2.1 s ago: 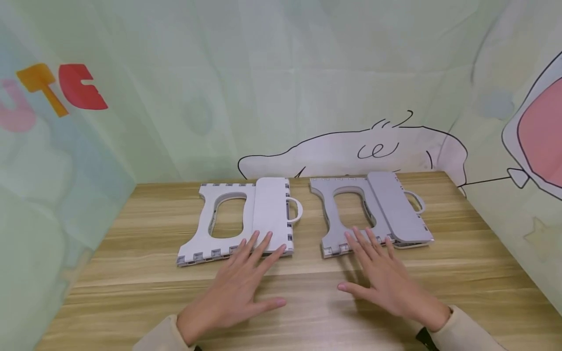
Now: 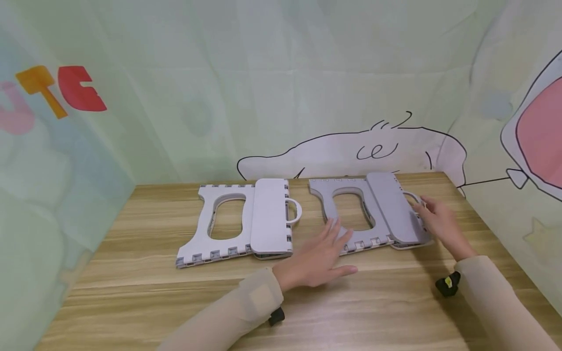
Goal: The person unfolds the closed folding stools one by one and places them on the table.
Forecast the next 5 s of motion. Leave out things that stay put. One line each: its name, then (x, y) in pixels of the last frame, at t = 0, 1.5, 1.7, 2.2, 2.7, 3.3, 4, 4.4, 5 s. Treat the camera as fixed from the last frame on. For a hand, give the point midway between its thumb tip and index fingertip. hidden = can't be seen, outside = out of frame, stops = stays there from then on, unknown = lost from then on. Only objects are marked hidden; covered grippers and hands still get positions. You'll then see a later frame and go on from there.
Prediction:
gray folding stool: (369, 214) (370, 210) (370, 209) (372, 202) (370, 196) (363, 192) (350, 186) (342, 183) (332, 182)
right hand: (406, 198) (409, 195) (409, 192) (410, 179) (411, 165) (397, 149) (368, 138) (351, 139) (332, 138)

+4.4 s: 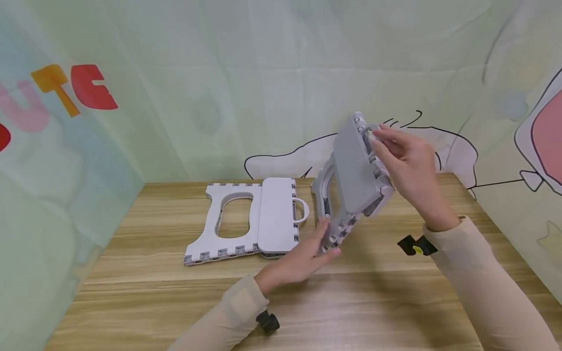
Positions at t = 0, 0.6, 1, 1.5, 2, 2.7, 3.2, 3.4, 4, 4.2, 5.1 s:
gray folding stool: (351, 183) (342, 182) (336, 183) (331, 184) (328, 184) stops
left hand: (322, 231) (316, 229) (314, 228) (314, 222) (316, 221) (313, 225) stops
right hand: (361, 138) (341, 138) (331, 138) (322, 138) (315, 139) (310, 141) (321, 144) (331, 150) (333, 189) (329, 205) (314, 226)

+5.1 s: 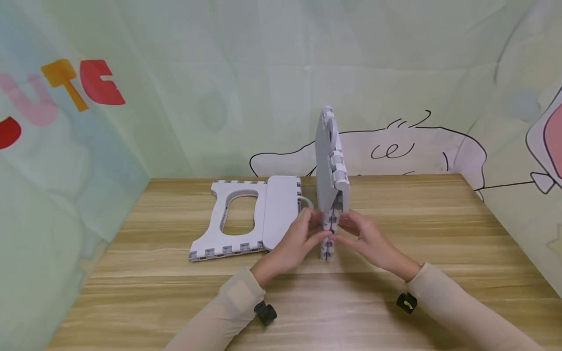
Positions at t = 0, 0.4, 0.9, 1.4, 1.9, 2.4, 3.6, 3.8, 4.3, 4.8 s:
gray folding stool: (331, 183) (331, 183) (334, 184) (338, 185) (342, 186) (346, 186) (355, 189) (356, 189) stops
right hand: (319, 225) (322, 224) (331, 223) (338, 222) (345, 221) (352, 220) (369, 218) (371, 219) (374, 221) (375, 222)

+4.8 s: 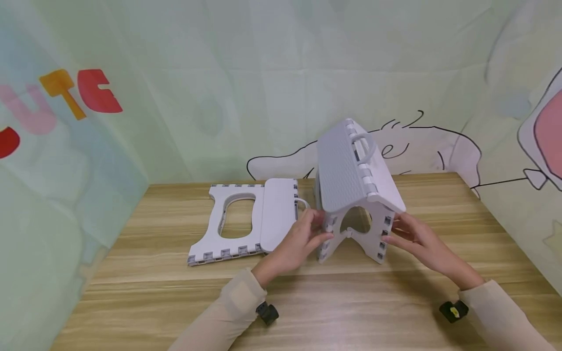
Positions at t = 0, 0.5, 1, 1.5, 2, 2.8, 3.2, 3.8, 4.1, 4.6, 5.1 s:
left hand: (319, 227) (319, 221) (304, 182) (337, 160) (341, 162) (341, 162) (342, 163) (342, 164) (344, 164) (347, 165) (350, 167)
right hand: (371, 222) (371, 222) (393, 197) (370, 158) (363, 156) (359, 156) (359, 157) (361, 157) (362, 158) (368, 157) (371, 160)

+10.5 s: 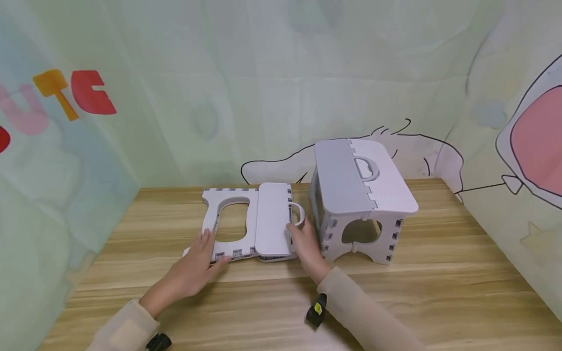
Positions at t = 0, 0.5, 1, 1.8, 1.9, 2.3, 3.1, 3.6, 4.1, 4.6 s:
white folding stool: (248, 224) (248, 224) (248, 222) (244, 213) (243, 211) (239, 208) (232, 203) (224, 197) (217, 194) (209, 194)
left hand: (213, 242) (210, 250) (210, 252) (203, 246) (201, 245) unknown
right hand: (288, 217) (284, 213) (285, 211) (281, 194) (279, 190) (275, 186) (261, 174) (244, 166) (228, 159) (212, 153)

